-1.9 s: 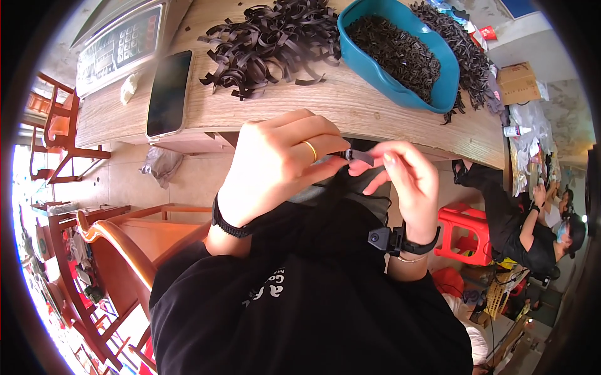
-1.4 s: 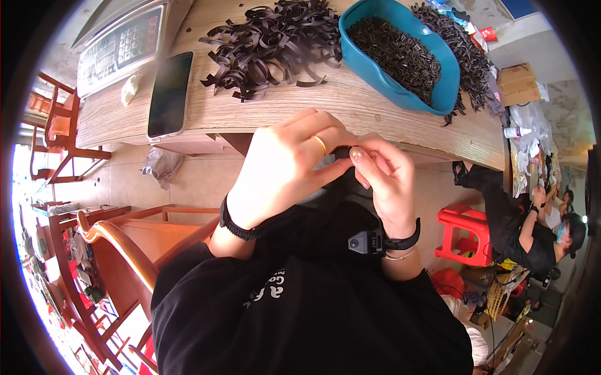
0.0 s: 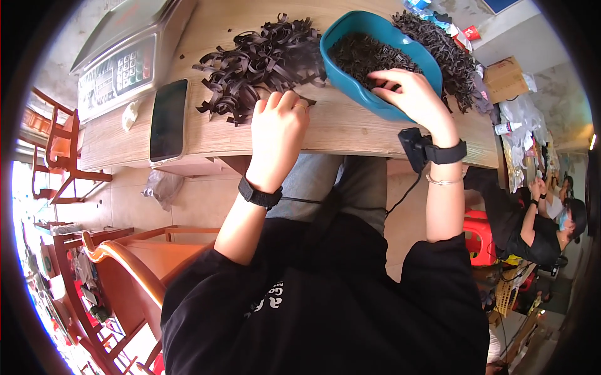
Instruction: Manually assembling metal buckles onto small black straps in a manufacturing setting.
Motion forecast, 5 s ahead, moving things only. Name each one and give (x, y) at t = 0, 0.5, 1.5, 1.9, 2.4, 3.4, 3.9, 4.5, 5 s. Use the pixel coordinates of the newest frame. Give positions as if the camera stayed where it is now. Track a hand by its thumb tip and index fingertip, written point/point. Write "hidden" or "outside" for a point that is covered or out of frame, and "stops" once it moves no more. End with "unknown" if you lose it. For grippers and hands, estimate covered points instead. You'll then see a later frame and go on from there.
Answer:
small black strap: hidden hidden (351, 148) (362, 146) (352, 144) (356, 164) (360, 170) (360, 166) (359, 170)
small dark metal buckle: hidden (384, 67) (361, 150) (372, 147) (357, 151) (359, 168) (363, 172) (346, 166) (345, 167)
left hand: (303, 111)/(302, 108) (308, 111)/(310, 104) (337, 156)/(342, 148) (334, 156)/(346, 148) (344, 162)/(341, 150) (329, 185)/(344, 167) (335, 194)/(345, 172) (339, 172)/(346, 153) (338, 173)/(342, 149)
right hand: (379, 88)/(377, 74) (385, 71)/(385, 68) (364, 163)/(359, 143) (370, 163)/(373, 139) (353, 165)/(364, 140) (352, 184)/(367, 155) (362, 185)/(364, 160) (368, 178)/(383, 152) (368, 167)/(357, 152)

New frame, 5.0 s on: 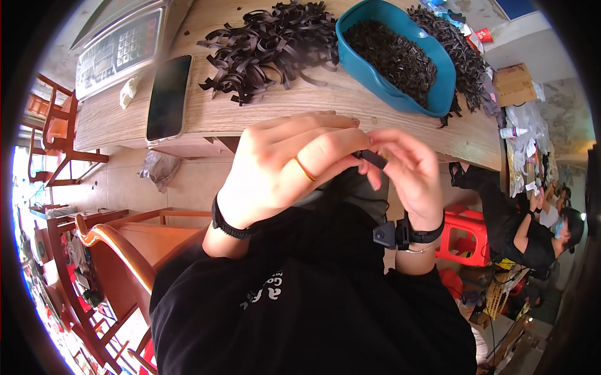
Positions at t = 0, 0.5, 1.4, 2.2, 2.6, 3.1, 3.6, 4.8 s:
small black strap: (373, 158) (356, 145) hidden hidden hidden hidden hidden hidden
small dark metal buckle: (359, 154) (345, 144) hidden hidden hidden hidden hidden hidden
small black strap: hidden hidden hidden hidden hidden (357, 110) (377, 138) (380, 139)
small dark metal buckle: hidden hidden hidden hidden (404, 59) (390, 112) (391, 133) (382, 144)
left hand: (351, 160)/(359, 134) (350, 160)/(349, 123) (276, 94)/(289, 77) (279, 79)/(296, 62) (291, 79)/(308, 65) (333, 117)/(347, 104) (346, 145)/(358, 135) (352, 156)/(366, 143)
right hand: (383, 155)/(371, 139) (364, 150)/(358, 147) (463, 82)/(469, 71) (391, 82)/(389, 76) (405, 61)/(406, 59) (396, 115)/(385, 101) (390, 140)/(390, 124) (373, 159)/(383, 133)

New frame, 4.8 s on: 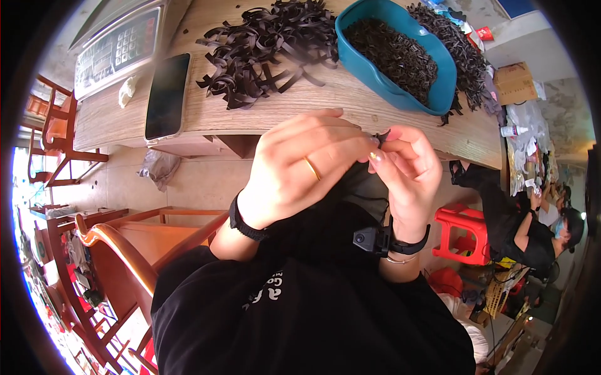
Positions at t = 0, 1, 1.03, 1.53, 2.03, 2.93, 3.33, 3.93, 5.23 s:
small black strap: (379, 138) (368, 145) (369, 145) (365, 149) (367, 148) (348, 145) (358, 138) (490, 82) hidden
small dark metal buckle: (381, 142) (372, 151) (373, 151) (366, 153) (356, 148) hidden hidden hidden hidden
left hand: (352, 154)/(366, 142) (340, 171)/(361, 144) (340, 172)/(360, 146) (340, 178)/(356, 155) (341, 154)/(346, 137) (342, 152)/(345, 131) (345, 154)/(338, 119) (301, 82)/(295, 70) (312, 89)/(321, 76)

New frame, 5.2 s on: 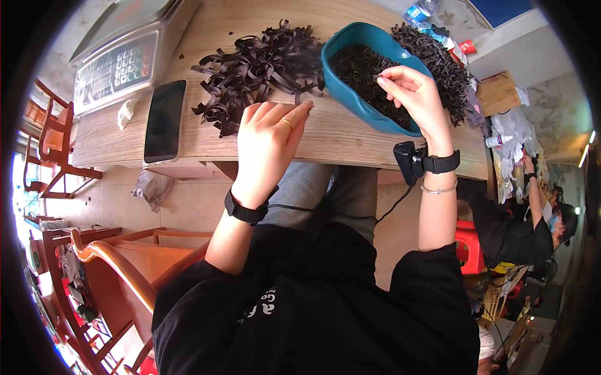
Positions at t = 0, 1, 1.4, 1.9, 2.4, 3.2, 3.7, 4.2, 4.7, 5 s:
small black strap: (311, 106) (340, 129) (356, 164) (363, 181) (360, 185) (360, 174) (344, 161) (335, 173) (350, 170) (348, 170)
small dark metal buckle: (379, 77) (380, 93) (377, 165) (377, 184) (364, 188) (363, 175) (349, 169) (344, 177) (357, 174) (351, 174)
left hand: (300, 116)/(308, 104) (320, 137)/(333, 123) (322, 178)/(343, 155) (336, 193)/(349, 173) (336, 194)/(352, 178) (332, 184)/(343, 168) (338, 170)/(333, 161) (327, 180)/(318, 173) (329, 200)/(343, 175) (322, 202)/(340, 173)
right hand: (380, 83)/(378, 80) (387, 95)/(370, 85) (379, 167)/(375, 154) (368, 197)/(379, 174) (356, 202)/(368, 179) (353, 188)/(361, 164) (344, 182)/(356, 161) (337, 194)/(351, 167) (355, 190)/(364, 165) (348, 184)/(355, 163)

